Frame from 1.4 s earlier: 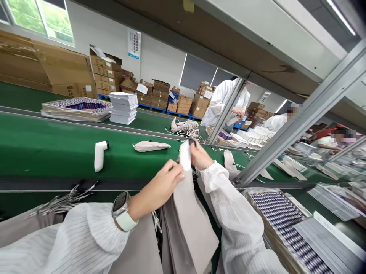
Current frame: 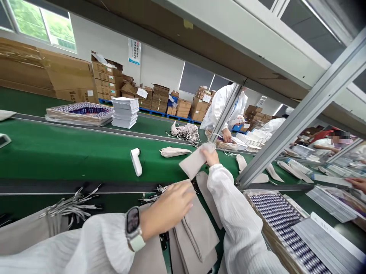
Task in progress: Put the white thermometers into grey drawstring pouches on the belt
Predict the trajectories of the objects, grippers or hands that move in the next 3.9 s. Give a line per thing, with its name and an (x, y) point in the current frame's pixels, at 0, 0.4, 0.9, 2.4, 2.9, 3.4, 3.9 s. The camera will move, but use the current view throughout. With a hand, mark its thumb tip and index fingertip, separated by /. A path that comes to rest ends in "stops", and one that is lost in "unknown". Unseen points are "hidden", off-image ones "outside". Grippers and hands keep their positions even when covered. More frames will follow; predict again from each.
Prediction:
grey drawstring pouch: (196, 161) (194, 169) (193, 160) hidden hidden hidden hidden
white thermometer: (136, 161) (136, 161) (136, 161) (194, 161) (181, 166) hidden hidden
grey drawstring pouch: (200, 225) (200, 225) (200, 225) (184, 221) (180, 224) (180, 232) (174, 205)
left hand: (190, 201)/(194, 197) (176, 213)/(170, 214) (166, 184)/(167, 184) (176, 195)/(182, 196) (184, 174)/(183, 177) (176, 166)/(173, 174) (177, 179)/(166, 188)
right hand: (199, 147)/(199, 147) (200, 180)/(201, 173) (206, 154)/(205, 155) (204, 146)/(200, 141) (187, 151)/(176, 159) (178, 157)/(170, 180) (203, 141)/(191, 144)

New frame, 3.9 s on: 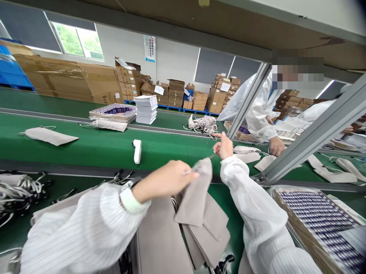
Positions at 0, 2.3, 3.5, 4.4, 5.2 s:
grey drawstring pouch: (195, 193) (241, 176) (241, 176) (241, 176) hidden
white thermometer: (137, 151) (185, 140) (155, 165) hidden hidden
grey drawstring pouch: (160, 240) (160, 240) (165, 246) (138, 228) (204, 146)
left hand: (197, 169)/(187, 177) (100, 215)/(111, 210) (154, 216)/(155, 220) (153, 164)/(149, 168) (161, 232)/(167, 194)
right hand: (223, 132)/(209, 136) (184, 136)/(189, 126) (155, 166)/(158, 155) (169, 147)/(165, 157) (208, 137)/(216, 136)

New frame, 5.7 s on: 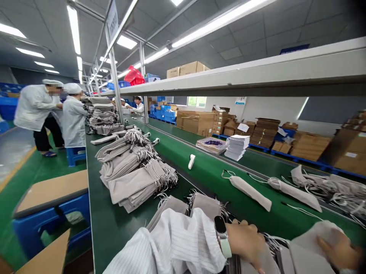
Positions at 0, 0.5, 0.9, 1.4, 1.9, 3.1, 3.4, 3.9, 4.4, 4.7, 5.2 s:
grey drawstring pouch: (363, 235) outside outside outside outside outside outside outside hidden hidden hidden
white thermometer: (191, 161) (191, 161) (191, 161) (198, 160) (250, 163) (330, 201) hidden hidden hidden hidden hidden
grey drawstring pouch: (257, 263) (257, 263) (257, 263) (257, 263) (257, 263) (278, 266) (270, 258) (298, 260) (315, 206) (318, 220) outside
left hand: outside/(261, 241) (266, 266)/(260, 235) (267, 241)/(266, 235) (261, 230)/(265, 231) (265, 240)/(268, 242) (280, 223)/(279, 225) (272, 212)/(268, 213) (276, 203)/(277, 219) (286, 222)/(286, 237) (276, 257)/(269, 242) (267, 248)/(263, 232)

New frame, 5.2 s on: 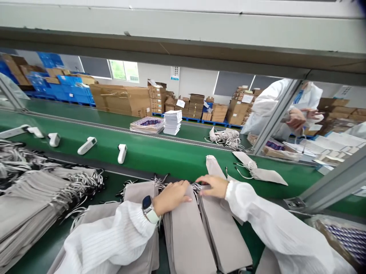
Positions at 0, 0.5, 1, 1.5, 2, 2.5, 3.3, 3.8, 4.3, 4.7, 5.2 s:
white thermometer: (122, 153) (122, 153) (122, 153) (122, 153) (122, 153) (122, 153) (172, 158) (209, 161) hidden hidden hidden
grey drawstring pouch: (236, 215) (236, 203) (239, 203) (247, 222) (218, 229) (217, 236) (211, 227) (211, 211) (221, 199) (212, 192) (219, 170)
left hand: (192, 200)/(190, 190) (201, 209)/(202, 190) (207, 234)/(216, 227) (210, 203)/(210, 199) (203, 200)/(210, 190) (204, 198)/(208, 197) (212, 210)/(208, 210) (199, 177)/(200, 181) (195, 173)/(193, 178) (193, 160)/(195, 168) (205, 200)/(209, 200)
right hand: (200, 192)/(196, 182) (234, 196)/(232, 182) (250, 196)/(243, 195) (260, 194)/(259, 193) (216, 197)/(213, 189) (215, 199)/(215, 200) (176, 156)/(179, 146) (207, 155)/(204, 158) (211, 154)/(211, 158) (197, 198)/(187, 180) (222, 167)/(226, 164)

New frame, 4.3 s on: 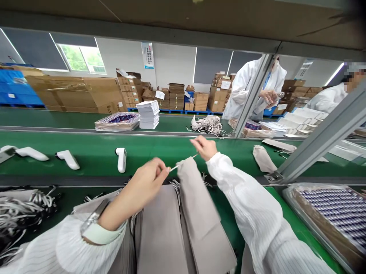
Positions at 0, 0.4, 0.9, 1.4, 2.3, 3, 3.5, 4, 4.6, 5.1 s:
grey drawstring pouch: (198, 199) (172, 207) (202, 160) (238, 160) (238, 160) (238, 160) (238, 160) (238, 160) hidden hidden
white thermometer: (121, 159) (121, 159) (121, 159) (133, 165) (173, 167) hidden hidden hidden hidden hidden
grey drawstring pouch: (213, 247) (213, 247) (213, 247) (213, 247) (183, 214) (182, 199) (213, 147) (250, 160) stops
white thermometer: (69, 159) (69, 159) (69, 159) (69, 159) (69, 159) (69, 159) (69, 159) (69, 159) (162, 147) hidden
grey drawstring pouch: hidden hidden hidden hidden hidden (204, 220) (204, 220) (204, 220) (201, 212) (186, 208)
left hand: (171, 171)/(169, 177) (160, 156)/(166, 166) (188, 196)/(192, 195) (185, 200)/(189, 196) (183, 174)/(180, 178) (179, 167)/(184, 180) (189, 186)/(191, 183) (188, 194)/(194, 192) (190, 177)/(188, 183) (179, 166)/(178, 168)
right hand: (189, 145)/(191, 148) (173, 201)/(161, 180) (205, 156)/(209, 152) (136, 166)/(139, 150) (185, 155)/(185, 169) (207, 142)/(204, 149) (219, 138)/(225, 132) (160, 156)/(161, 153) (191, 138)/(198, 117) (191, 150)/(191, 151)

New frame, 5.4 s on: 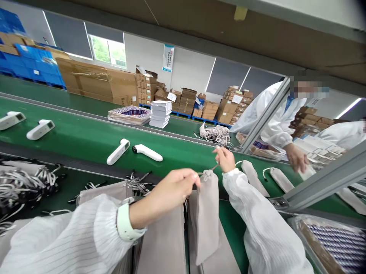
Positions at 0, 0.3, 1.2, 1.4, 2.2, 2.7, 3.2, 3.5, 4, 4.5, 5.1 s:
grey drawstring pouch: (207, 215) (195, 204) (299, 179) stops
white thermometer: (148, 152) (148, 152) (162, 155) (181, 153) hidden hidden hidden hidden hidden hidden hidden
grey drawstring pouch: (224, 255) (224, 255) (224, 255) (224, 255) (211, 227) (222, 224) (203, 200) (217, 166) (224, 166) stops
white thermometer: (118, 151) (118, 151) (118, 151) (118, 151) (118, 151) (118, 151) (118, 151) (118, 151) (193, 166) (212, 158) (215, 164)
left hand: (198, 170)/(199, 185) (194, 166)/(200, 169) (188, 207)/(195, 203) (190, 205)/(194, 204) (195, 176)/(192, 180) (197, 170)/(201, 186) (211, 187)/(212, 204) (205, 213)/(205, 210) (190, 212)/(206, 204) (196, 203)/(199, 209) (206, 199)/(204, 204)
right hand: (220, 147)/(212, 154) (195, 181)/(188, 164) (168, 161)/(165, 150) (181, 155)/(185, 141) (194, 168)/(194, 179) (202, 165)/(193, 166) (194, 195)/(187, 177) (216, 162)/(223, 155) (191, 165)/(194, 152) (204, 151)/(210, 135) (210, 152)/(218, 142)

